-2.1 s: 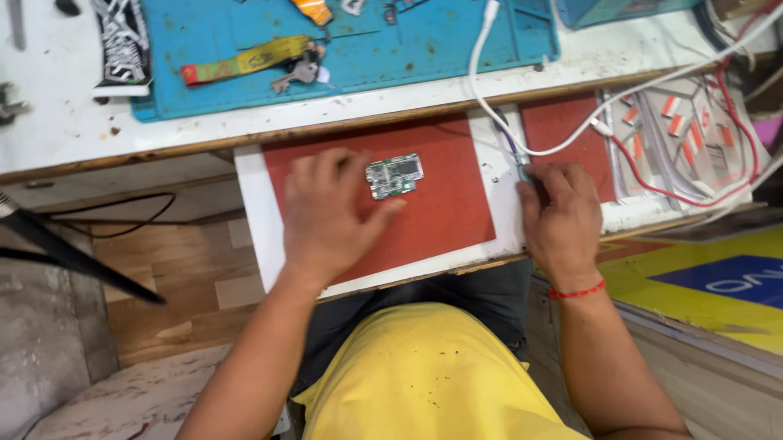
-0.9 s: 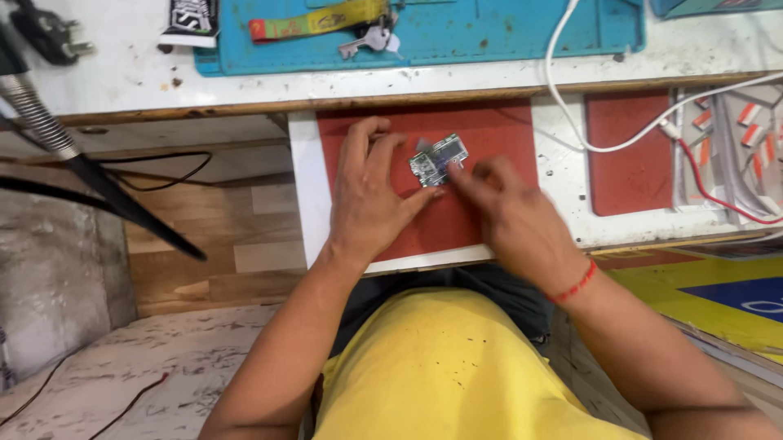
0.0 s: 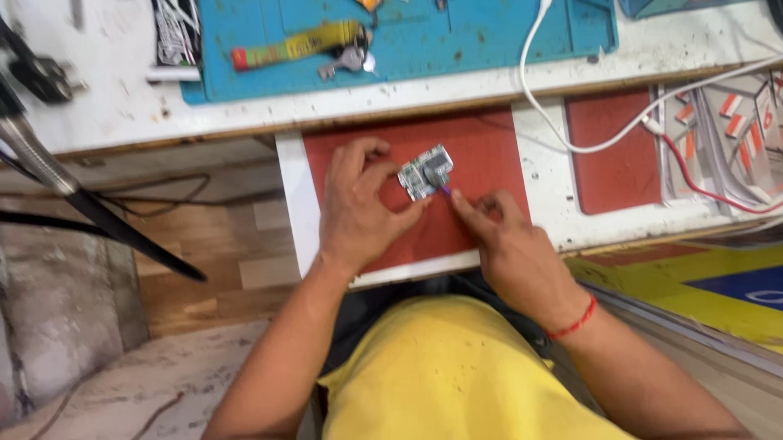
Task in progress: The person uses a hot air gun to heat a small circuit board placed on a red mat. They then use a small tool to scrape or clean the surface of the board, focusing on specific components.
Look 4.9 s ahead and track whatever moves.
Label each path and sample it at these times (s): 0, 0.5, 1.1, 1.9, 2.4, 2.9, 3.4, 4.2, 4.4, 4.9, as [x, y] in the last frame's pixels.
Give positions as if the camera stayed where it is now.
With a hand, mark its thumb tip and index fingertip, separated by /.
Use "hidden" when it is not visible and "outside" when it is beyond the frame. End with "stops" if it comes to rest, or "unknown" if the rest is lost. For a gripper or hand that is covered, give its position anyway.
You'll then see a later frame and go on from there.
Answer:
purple-handled cleaning brush: [450, 196] [454, 178] [439, 200] [432, 188] [442, 210] [427, 202] [441, 171] [455, 188] [437, 182] [428, 191]
left hand: [422, 202]/[398, 172] [419, 202]/[398, 173] [422, 206]/[400, 172] [421, 204]/[393, 154] [423, 212]/[394, 153] [416, 207]/[398, 171] [420, 202]/[395, 172] [423, 204]/[398, 176] [419, 205]/[398, 178] [416, 203]/[394, 159]
right hand: [492, 237]/[456, 195] [488, 211]/[454, 170] [486, 233]/[440, 196] [472, 224]/[432, 191] [488, 245]/[448, 207] [475, 242]/[432, 201] [475, 210]/[445, 170] [491, 232]/[459, 188] [473, 222]/[439, 182] [467, 226]/[433, 190]

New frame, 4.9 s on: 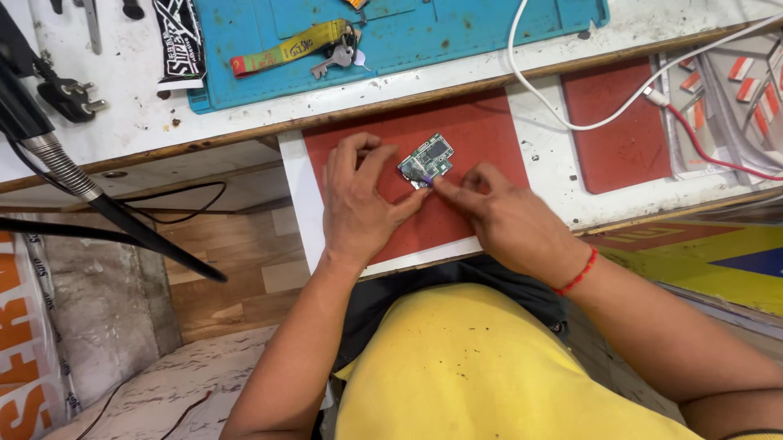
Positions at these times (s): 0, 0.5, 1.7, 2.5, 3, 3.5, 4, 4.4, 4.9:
small green circuit board: [426, 161] [427, 159] [425, 161] [429, 160] [431, 161] [430, 163] [442, 164] [434, 162] [434, 165]
purple-handled cleaning brush: [432, 182] [440, 189] [430, 181] [456, 161] [458, 173] [444, 176] [459, 183] [447, 174] [442, 175]
left hand: [420, 195]/[395, 153] [421, 198]/[392, 147] [420, 196]/[393, 161] [426, 192]/[400, 165] [427, 194]/[402, 168] [425, 196]/[399, 158] [434, 197]/[401, 148] [426, 195]/[404, 158] [428, 196]/[400, 160]
right hand: [473, 215]/[436, 181] [493, 217]/[444, 187] [475, 212]/[435, 177] [490, 202]/[460, 163] [490, 211]/[463, 175] [490, 206]/[447, 176] [496, 211]/[459, 178] [486, 208]/[449, 176] [485, 212]/[447, 177]

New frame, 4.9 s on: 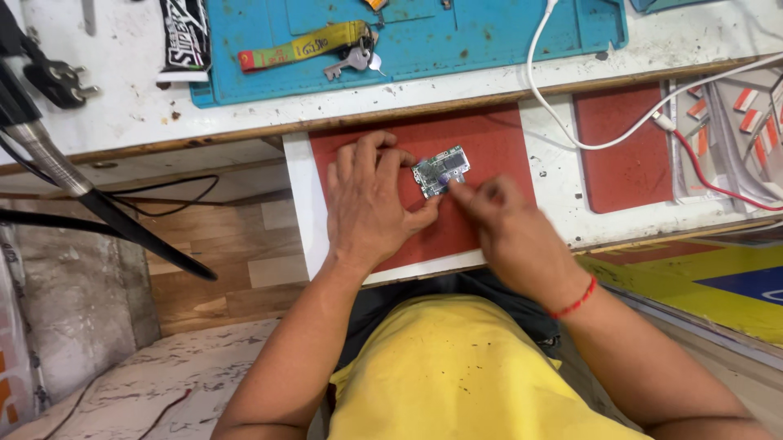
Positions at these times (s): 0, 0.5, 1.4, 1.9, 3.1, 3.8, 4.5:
purple-handled cleaning brush: [447, 182] [457, 179] [448, 195] [457, 197] [471, 172] [493, 170] [463, 182]
right hand: [488, 222]/[452, 184] [492, 217]/[461, 179] [499, 228]/[454, 192] [504, 224]/[462, 195] [509, 212]/[478, 170] [521, 211]/[500, 169] [501, 221]/[467, 180]

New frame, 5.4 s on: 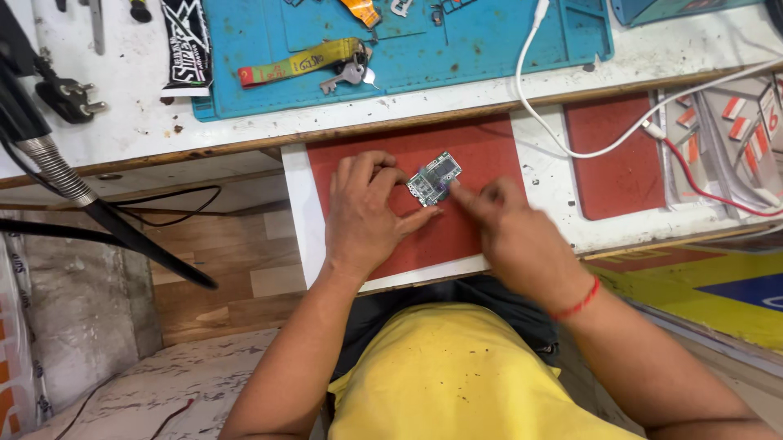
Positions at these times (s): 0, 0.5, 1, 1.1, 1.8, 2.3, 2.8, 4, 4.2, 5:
purple-handled cleaning brush: [449, 187] [467, 165] [458, 178] [443, 206] [423, 195] [442, 203] [444, 193] [461, 185] [462, 177] [443, 182]
left hand: [433, 214]/[405, 183] [436, 217]/[405, 185] [434, 217]/[407, 184] [433, 215]/[409, 186] [427, 216]/[407, 172] [430, 214]/[406, 184] [433, 207]/[408, 179] [426, 211]/[406, 181] [429, 209]/[410, 177] [420, 203]/[405, 162]
right hand: [490, 226]/[453, 185] [496, 198]/[473, 162] [490, 218]/[462, 181] [485, 242]/[447, 204] [469, 228]/[431, 193] [478, 234]/[445, 202] [477, 223]/[447, 192] [477, 220]/[461, 187] [489, 211]/[467, 177] [482, 218]/[449, 183]

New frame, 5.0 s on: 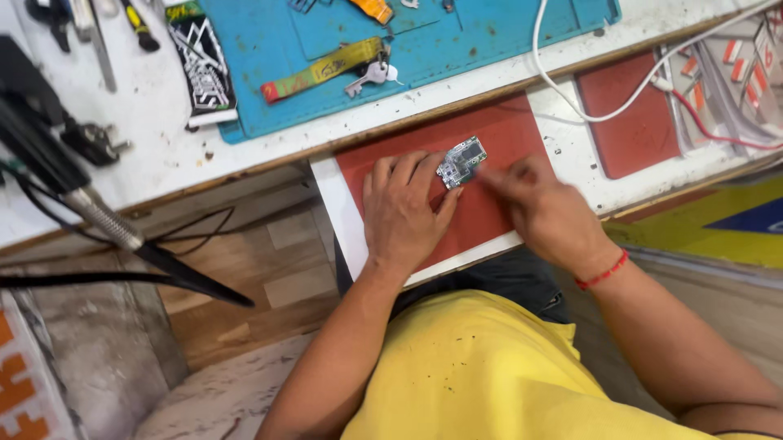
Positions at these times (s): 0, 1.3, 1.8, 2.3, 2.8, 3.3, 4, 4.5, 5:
purple-handled cleaning brush: [475, 170] [483, 172] [477, 192] [476, 198] [480, 178] [488, 157] [477, 187] [482, 178] [487, 167]
left hand: [457, 193]/[440, 154] [462, 195]/[443, 163] [462, 199]/[444, 161] [468, 204]/[441, 175] [470, 198]/[438, 179] [471, 202]/[438, 177] [472, 210]/[443, 175] [468, 204]/[440, 168] [462, 200]/[438, 175]
right hand: [516, 202]/[482, 170] [529, 201]/[487, 173] [524, 213]/[483, 187] [523, 233]/[483, 195] [525, 206]/[486, 174] [522, 186]/[497, 154] [516, 212]/[482, 181] [523, 203]/[483, 172] [528, 193]/[494, 163]

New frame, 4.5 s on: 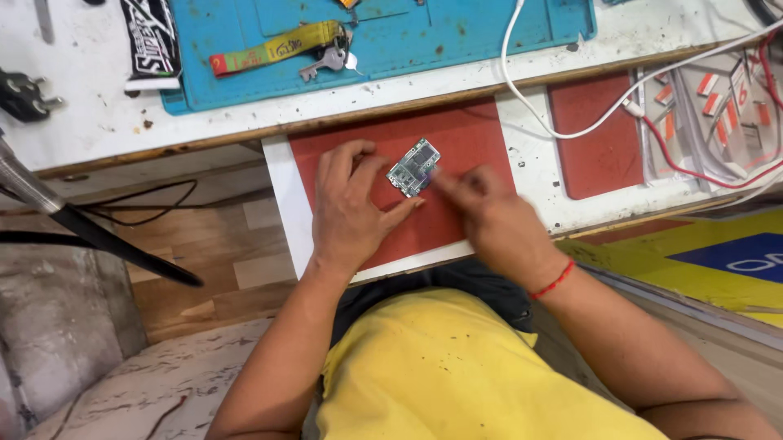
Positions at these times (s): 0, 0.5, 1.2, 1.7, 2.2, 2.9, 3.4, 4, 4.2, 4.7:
purple-handled cleaning brush: [431, 177] [439, 166] [443, 162] [420, 155] [450, 155] [436, 154] [440, 155] [432, 191] [427, 192] [451, 182]
right hand: [470, 207]/[431, 171] [477, 197]/[445, 163] [484, 202]/[447, 159] [456, 190]/[426, 156] [479, 188]/[454, 153] [466, 186]/[439, 151] [473, 196]/[445, 157] [473, 224]/[437, 187] [470, 226]/[433, 190] [485, 212]/[453, 173]

